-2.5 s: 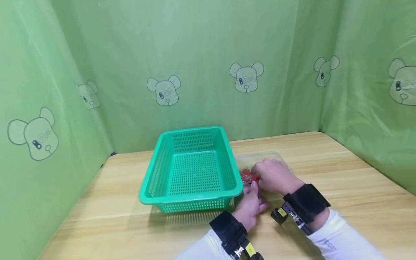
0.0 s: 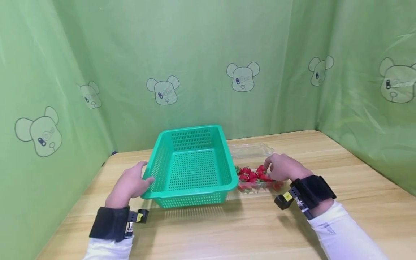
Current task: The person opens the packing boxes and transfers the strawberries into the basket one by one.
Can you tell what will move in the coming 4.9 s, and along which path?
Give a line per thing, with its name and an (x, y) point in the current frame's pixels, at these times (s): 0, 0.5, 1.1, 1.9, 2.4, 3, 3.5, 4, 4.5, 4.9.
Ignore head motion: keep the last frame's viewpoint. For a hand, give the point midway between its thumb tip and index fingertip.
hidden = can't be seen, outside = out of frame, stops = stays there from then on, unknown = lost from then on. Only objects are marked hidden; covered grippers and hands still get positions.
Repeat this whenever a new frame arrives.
red strawberry: (261, 170) (261, 170) (259, 169) (261, 168) (261, 167) (260, 164) (258, 163) (256, 160) stops
left hand: (162, 168) (161, 177) stops
right hand: (275, 174) (273, 177) (271, 176) (270, 171) (269, 167) (266, 163) (264, 161) (263, 159) (262, 158) (260, 157)

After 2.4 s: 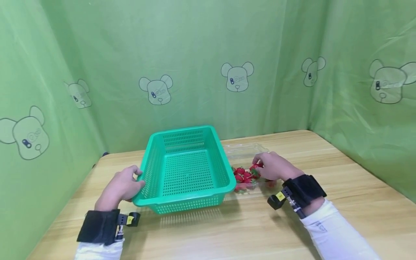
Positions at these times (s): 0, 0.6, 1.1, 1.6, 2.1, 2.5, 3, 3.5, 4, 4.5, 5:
red strawberry: (256, 167) (255, 164) (253, 163) (251, 161) (250, 160) (248, 159) (245, 158) (241, 157) (232, 157) (225, 154) (220, 156)
right hand: (264, 167) (261, 163) (259, 161) (258, 159) (257, 158) (255, 157) (253, 155) (248, 155) (240, 155) (232, 152) (227, 156)

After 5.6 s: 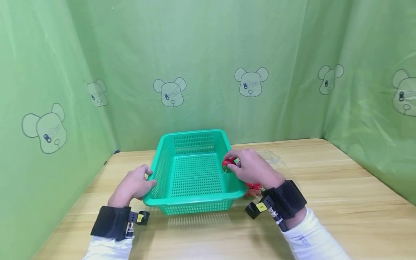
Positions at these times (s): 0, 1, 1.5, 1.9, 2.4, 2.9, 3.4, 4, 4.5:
red strawberry: (229, 165) (212, 192) stops
right hand: (234, 163) (232, 165) (239, 162) (245, 159) (252, 163) (255, 173) (256, 182) (256, 184) (255, 186)

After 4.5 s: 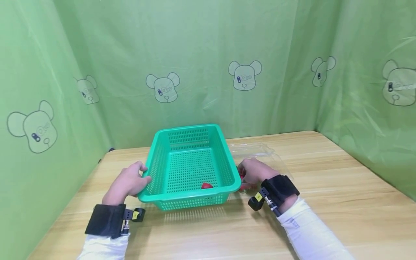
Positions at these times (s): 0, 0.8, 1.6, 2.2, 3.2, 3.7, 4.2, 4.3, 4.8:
red strawberry: (242, 173) (243, 173) (242, 171) (242, 166) (240, 160) (240, 159) stops
right hand: (250, 179) (251, 178) (251, 172) (250, 166) (249, 159) (249, 157) stops

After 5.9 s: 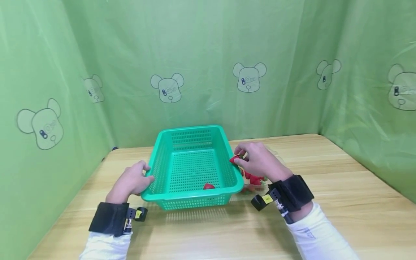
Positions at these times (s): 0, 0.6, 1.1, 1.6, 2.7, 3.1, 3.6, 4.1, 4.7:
red strawberry: (235, 160) (231, 161) (229, 162) (226, 163) hidden hidden hidden hidden hidden
right hand: (243, 159) (240, 162) (238, 162) (236, 163) (241, 159) (247, 158) (252, 161) (254, 163) (257, 165)

